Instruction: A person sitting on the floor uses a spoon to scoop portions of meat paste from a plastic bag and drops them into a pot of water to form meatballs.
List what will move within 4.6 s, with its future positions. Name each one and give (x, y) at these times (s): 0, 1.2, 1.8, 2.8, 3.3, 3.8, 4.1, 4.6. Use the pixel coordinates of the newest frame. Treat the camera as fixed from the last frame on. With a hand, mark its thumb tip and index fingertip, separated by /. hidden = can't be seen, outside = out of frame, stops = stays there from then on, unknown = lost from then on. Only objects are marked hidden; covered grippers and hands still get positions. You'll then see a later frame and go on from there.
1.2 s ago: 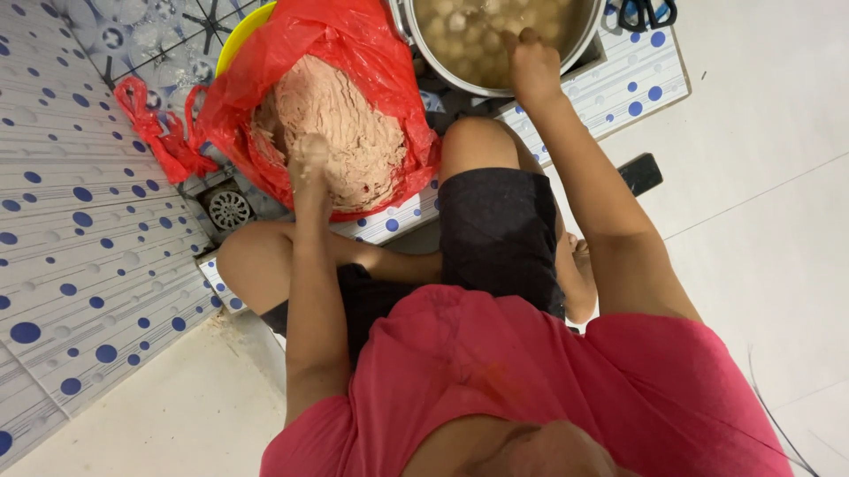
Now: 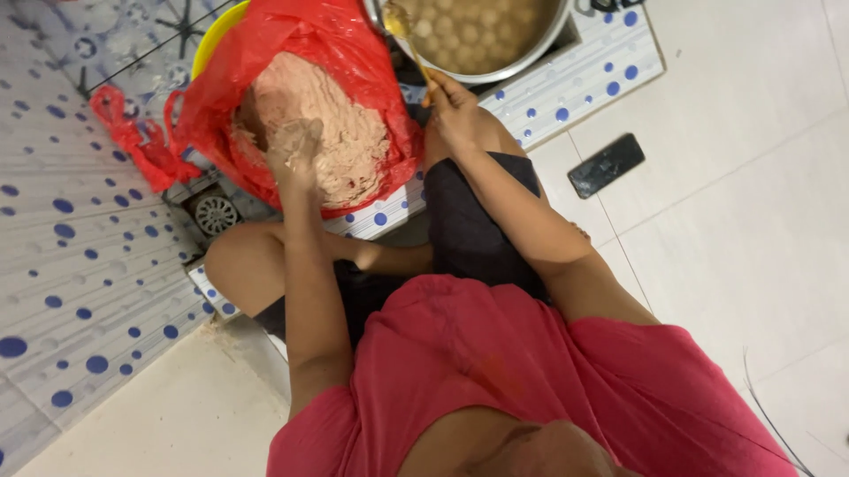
gold spoon: (411, 52) (412, 57) (412, 49) (408, 44) (410, 45) (410, 44) (383, 51) (294, 134)
handful of meat paste: (297, 140) (288, 149) (290, 141) (285, 142) (278, 146) (284, 143) (266, 159) (294, 146)
left hand: (316, 124)/(307, 124) (328, 132)/(304, 150) (323, 131)/(301, 119) (318, 127)/(298, 130) (308, 128)/(298, 131) (317, 130)/(301, 141) (273, 133)/(293, 152) (331, 139)/(306, 130)
right hand: (430, 81)/(426, 67) (430, 82)/(427, 69) (430, 77)/(425, 64) (429, 76)/(422, 63) (430, 76)/(423, 64) (430, 77)/(423, 64) (413, 81)/(405, 67) (373, 153)/(329, 142)

